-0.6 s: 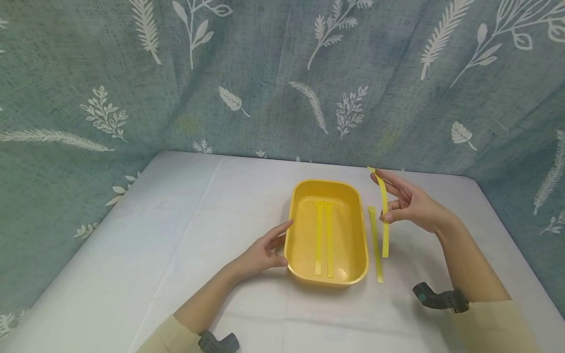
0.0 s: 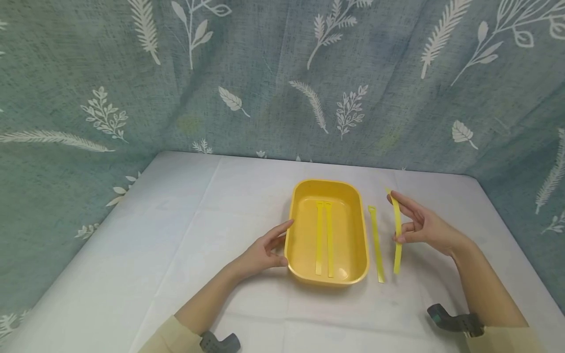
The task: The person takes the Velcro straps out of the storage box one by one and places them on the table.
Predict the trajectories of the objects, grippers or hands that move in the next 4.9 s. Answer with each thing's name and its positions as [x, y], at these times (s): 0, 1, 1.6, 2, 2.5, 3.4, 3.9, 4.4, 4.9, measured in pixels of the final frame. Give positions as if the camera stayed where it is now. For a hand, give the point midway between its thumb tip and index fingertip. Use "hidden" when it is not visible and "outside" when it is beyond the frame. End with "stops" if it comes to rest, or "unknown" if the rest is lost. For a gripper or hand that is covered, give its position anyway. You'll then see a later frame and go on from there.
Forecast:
yellow Velcro strap: [398, 229] [392, 245] [391, 245] [391, 245] [389, 240] stops
right hand: [383, 215] [379, 230] [377, 233] [375, 239] [375, 235] [360, 216] [339, 201] [313, 195] [309, 206]

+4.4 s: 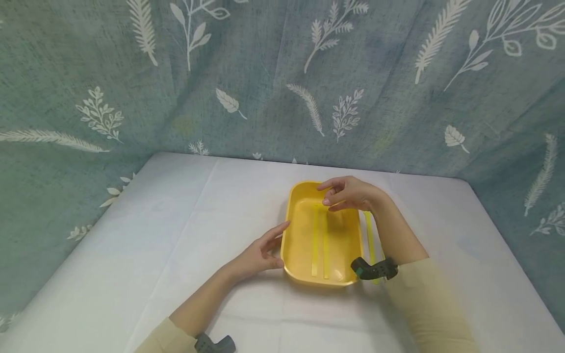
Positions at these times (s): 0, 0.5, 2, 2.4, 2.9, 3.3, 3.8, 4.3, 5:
yellow Velcro strap: [315, 240] [315, 240] [302, 237] [295, 229] [298, 226] [307, 219] [300, 204] [300, 198] [315, 184]
yellow Velcro strap: [326, 242] [326, 242] [314, 241] stops
right hand: [310, 197] [305, 207] [291, 212] [289, 207] [288, 200] [287, 190] [286, 186] [286, 187] [301, 178]

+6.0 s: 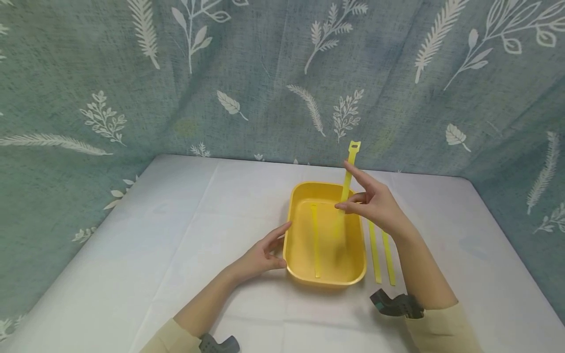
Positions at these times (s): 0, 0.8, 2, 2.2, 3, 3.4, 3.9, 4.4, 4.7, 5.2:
yellow Velcro strap: [346, 188] [380, 205] [411, 235] [410, 242] [403, 245] [401, 247] stops
right hand: [332, 184] [365, 201] [394, 226] [392, 232] [384, 236] [384, 238] [383, 242] [381, 243] [381, 244] [381, 215]

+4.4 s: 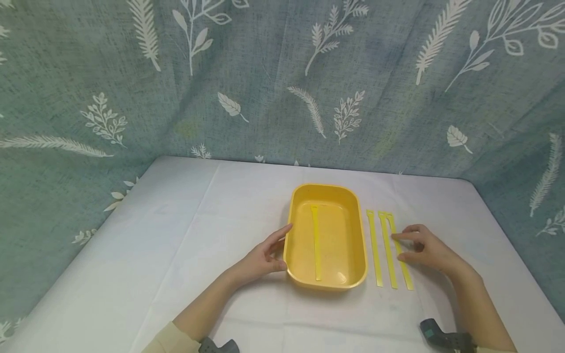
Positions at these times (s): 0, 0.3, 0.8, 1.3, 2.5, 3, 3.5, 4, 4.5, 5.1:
right hand: [382, 245] [383, 246] [382, 216] [375, 213] [382, 212] [384, 223] [387, 234] [384, 232] [377, 220] [359, 211]

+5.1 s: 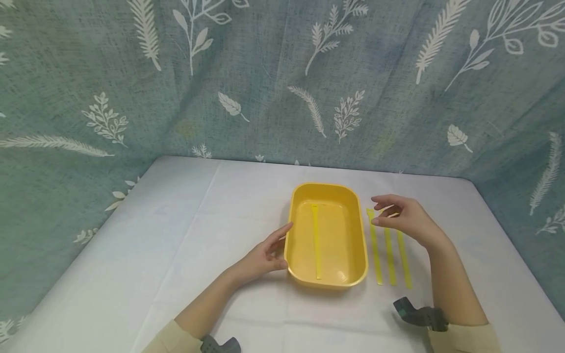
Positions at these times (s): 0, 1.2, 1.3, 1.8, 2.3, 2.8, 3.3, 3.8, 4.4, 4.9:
yellow Velcro strap: [317, 241] [317, 241] [317, 241] [317, 241] [317, 241] [317, 241] [317, 242] [316, 241] [309, 233] [316, 227]
right hand: [359, 210] [320, 197] [317, 197] [308, 199] [303, 204] [303, 212] [301, 213] [301, 215] [298, 204] [298, 197]

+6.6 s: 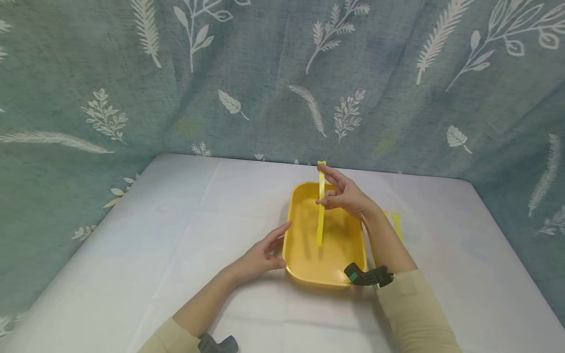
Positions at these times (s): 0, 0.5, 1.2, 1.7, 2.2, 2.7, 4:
yellow Velcro strap: [321, 202] [332, 200] [361, 204] [383, 212] [401, 227] [415, 242] [415, 252]
right hand: [310, 182] [320, 179] [349, 182] [369, 192] [386, 205] [399, 220] [400, 233]

